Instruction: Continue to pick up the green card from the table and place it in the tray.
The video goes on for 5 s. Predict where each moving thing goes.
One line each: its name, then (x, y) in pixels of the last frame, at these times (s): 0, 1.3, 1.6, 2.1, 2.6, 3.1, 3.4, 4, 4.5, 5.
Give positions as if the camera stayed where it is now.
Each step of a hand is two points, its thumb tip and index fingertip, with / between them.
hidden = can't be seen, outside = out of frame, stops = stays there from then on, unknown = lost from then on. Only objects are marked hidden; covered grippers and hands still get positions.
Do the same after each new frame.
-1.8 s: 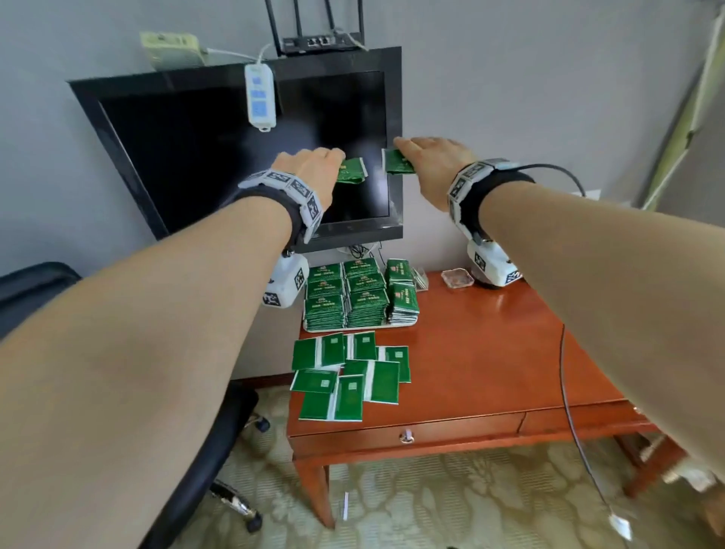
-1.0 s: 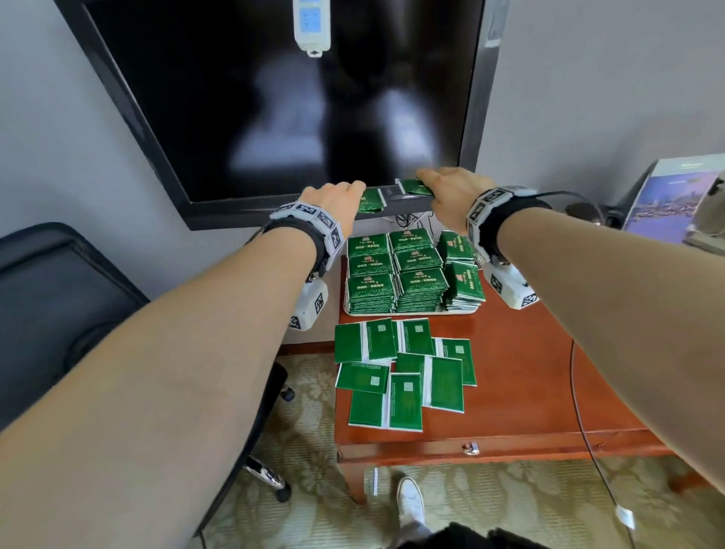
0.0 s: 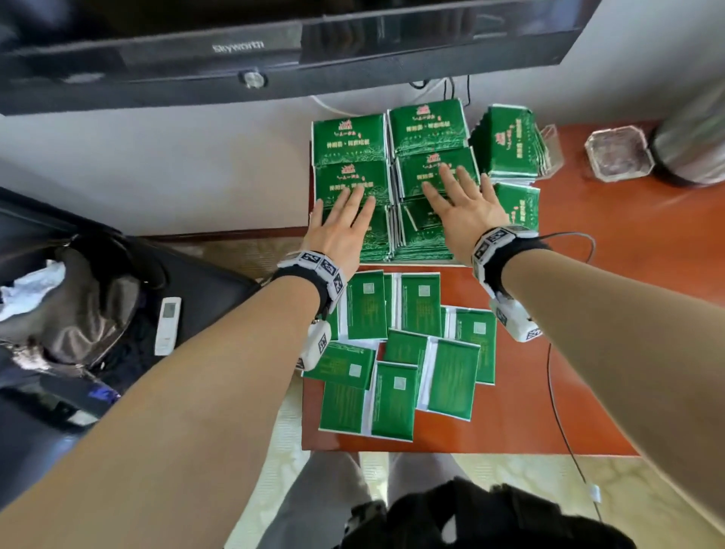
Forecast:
green card: (369, 401) (369, 401) (369, 401) (369, 401) (373, 396) (403, 422) (457, 419) (530, 402) (535, 401) (537, 426)
green card: (432, 374) (432, 374) (432, 374) (432, 374) (431, 365) (464, 383) (538, 395) (627, 383) (615, 392) (600, 428)
left hand: (337, 243)/(372, 195) (374, 295)/(365, 236) (370, 334)/(360, 273) (344, 410)/(318, 379) (359, 408)/(310, 393) (381, 427)/(354, 424) (432, 422)/(403, 405) (501, 396)/(486, 389) (534, 428)/(550, 388) (526, 460)/(546, 413)
right hand: (464, 222)/(426, 178) (443, 276)/(430, 215) (466, 316)/(447, 255) (474, 388)/(464, 358) (449, 377)/(481, 343) (490, 381)/(499, 373) (576, 401)/(583, 395) (676, 376)/(667, 366) (593, 419)/(576, 373) (587, 467)/(586, 412)

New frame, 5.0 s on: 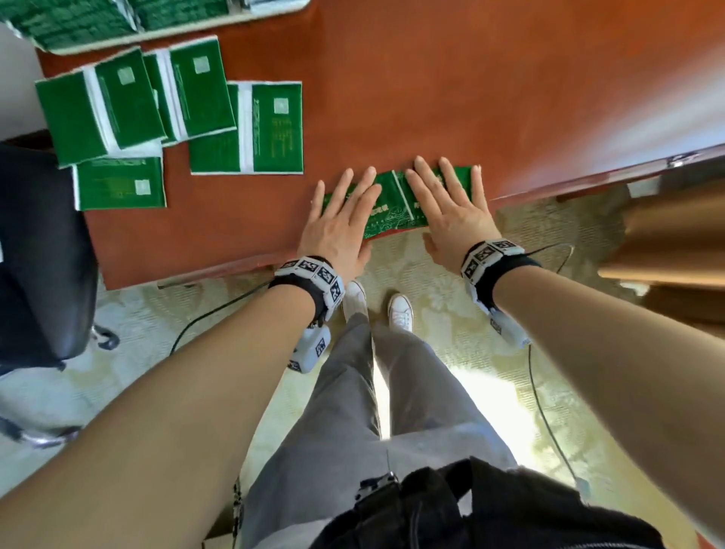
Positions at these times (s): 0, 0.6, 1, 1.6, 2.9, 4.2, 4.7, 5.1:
green card: (372, 207) (420, 168) hidden hidden outside outside outside outside
green card: (436, 192) (473, 187) hidden hidden outside outside outside outside
left hand: (367, 247)/(374, 186) (372, 184)/(401, 140) unknown
right hand: (430, 239)/(415, 175) (514, 194)/(474, 139) unknown

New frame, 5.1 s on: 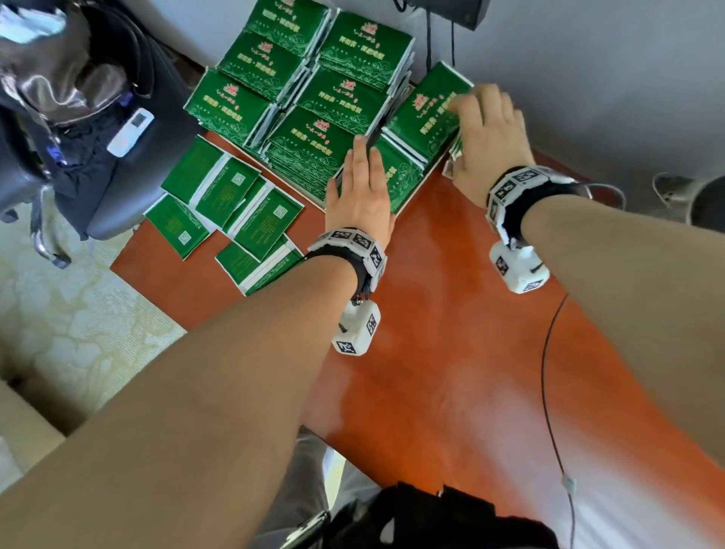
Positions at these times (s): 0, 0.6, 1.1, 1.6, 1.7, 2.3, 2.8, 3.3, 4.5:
green card: (394, 175) (388, 185) (374, 190) (376, 186) (375, 182) (368, 178) stops
left hand: (385, 215)/(367, 152) (392, 240)/(369, 164) (339, 219)/(315, 218) (364, 223)/(361, 241) (358, 220)/(362, 242) (343, 205)/(360, 243) (345, 202)/(363, 243) (348, 205)/(365, 247) (230, 227)/(238, 232)
right hand: (468, 163)/(457, 108) (398, 182)/(402, 210) (398, 184)/(404, 201) (403, 184)/(401, 223) (402, 181)/(394, 219) (389, 185)/(383, 220) (398, 194)/(389, 208) (401, 189)/(392, 207) (309, 271)/(304, 278)

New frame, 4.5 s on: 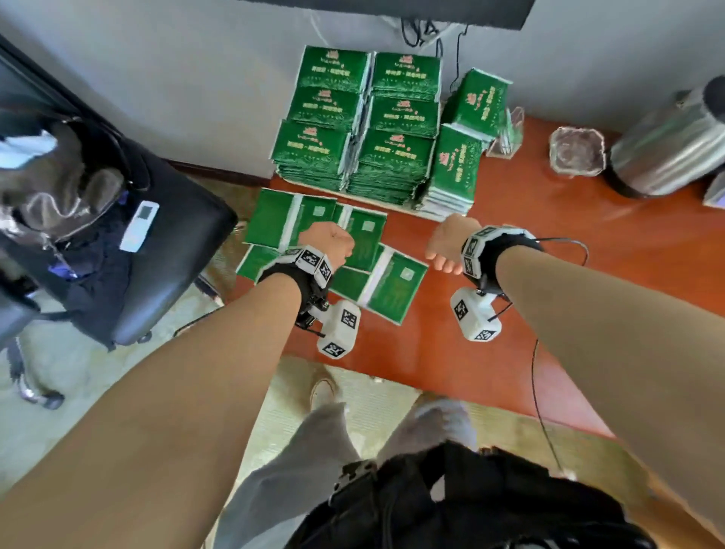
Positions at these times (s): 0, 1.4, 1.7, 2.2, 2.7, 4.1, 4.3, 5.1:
green card: (290, 221) (310, 240) (347, 297) (356, 319) (364, 370) outside outside (345, 54)
green card: (379, 281) (412, 318) (442, 356) (440, 371) (419, 405) outside outside (400, 62)
left hand: (348, 243)/(353, 247) (294, 244)/(287, 237) (321, 293)/(321, 288) (391, 371)/(368, 307) (321, 378)/(356, 357) outside outside (316, 69)/(349, 27)
right hand: (433, 255)/(435, 260) (442, 319)/(446, 323) (474, 349)/(480, 353) (394, 390)/(423, 336) (431, 420)/(418, 363) outside outside (428, 82)/(394, 40)

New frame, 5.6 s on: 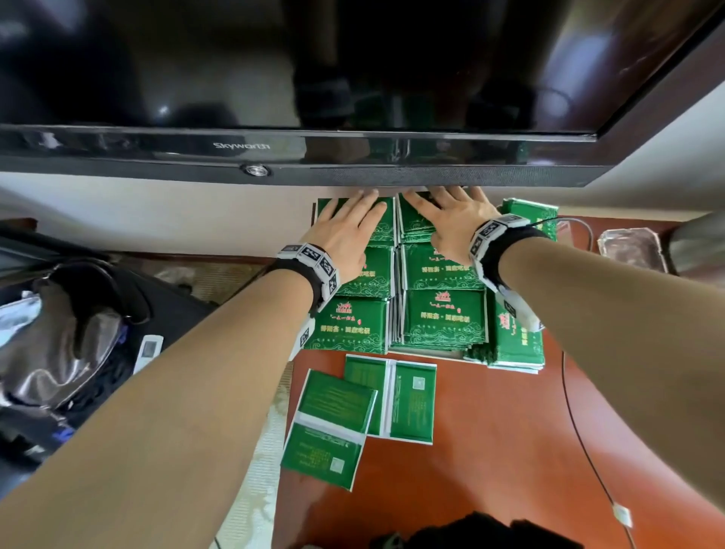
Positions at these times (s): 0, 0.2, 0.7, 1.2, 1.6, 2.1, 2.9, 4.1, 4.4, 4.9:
green card: (330, 428) (330, 428) (330, 428) (330, 428) (330, 428) (342, 424) (339, 437) (335, 530) outside hidden
green card: (391, 398) (391, 398) (391, 398) (391, 398) (391, 398) (392, 399) (401, 410) outside outside hidden
left hand: (357, 255)/(378, 199) (357, 258)/(377, 200) (349, 263)/(367, 200) (346, 364)/(364, 312) (342, 434)/(354, 416) (338, 415)/(347, 376) (337, 422)/(326, 410) outside/(342, 526) outside unknown
right hand: (433, 233)/(410, 185) (428, 240)/(410, 184) (436, 249)/(411, 186) (448, 334)/(416, 269) (452, 415)/(438, 386) (403, 394)/(446, 386) (407, 416)/(428, 405) outside/(397, 539) outside unknown

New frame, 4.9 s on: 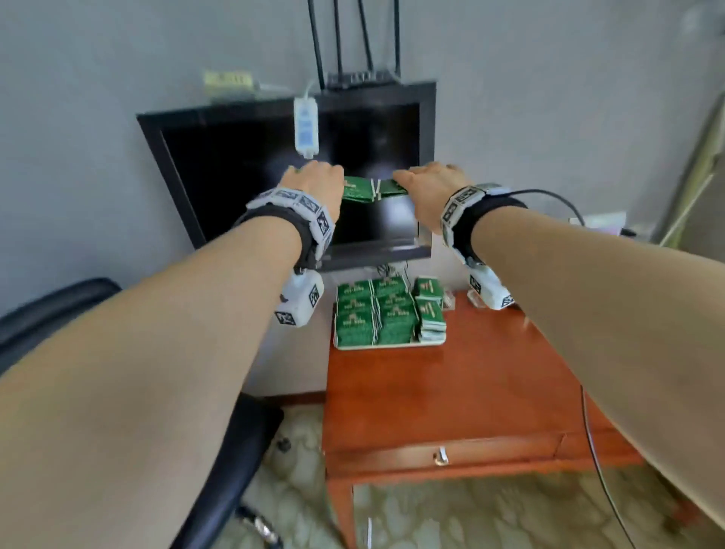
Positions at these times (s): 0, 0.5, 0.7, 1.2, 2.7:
green card: (358, 189) (337, 150) (331, 157) (353, 217) (359, 300)
green card: (392, 188) (380, 148) (374, 152) (389, 215) (392, 300)
left hand: (322, 199)/(332, 186) (300, 166)/(310, 146) (298, 183)/(315, 149) (326, 237)/(340, 213) (359, 312)/(356, 290)
right hand: (425, 200)/(399, 179) (417, 156)/(390, 137) (409, 161)/(384, 141) (411, 221)/(395, 212) (403, 303)/(383, 291)

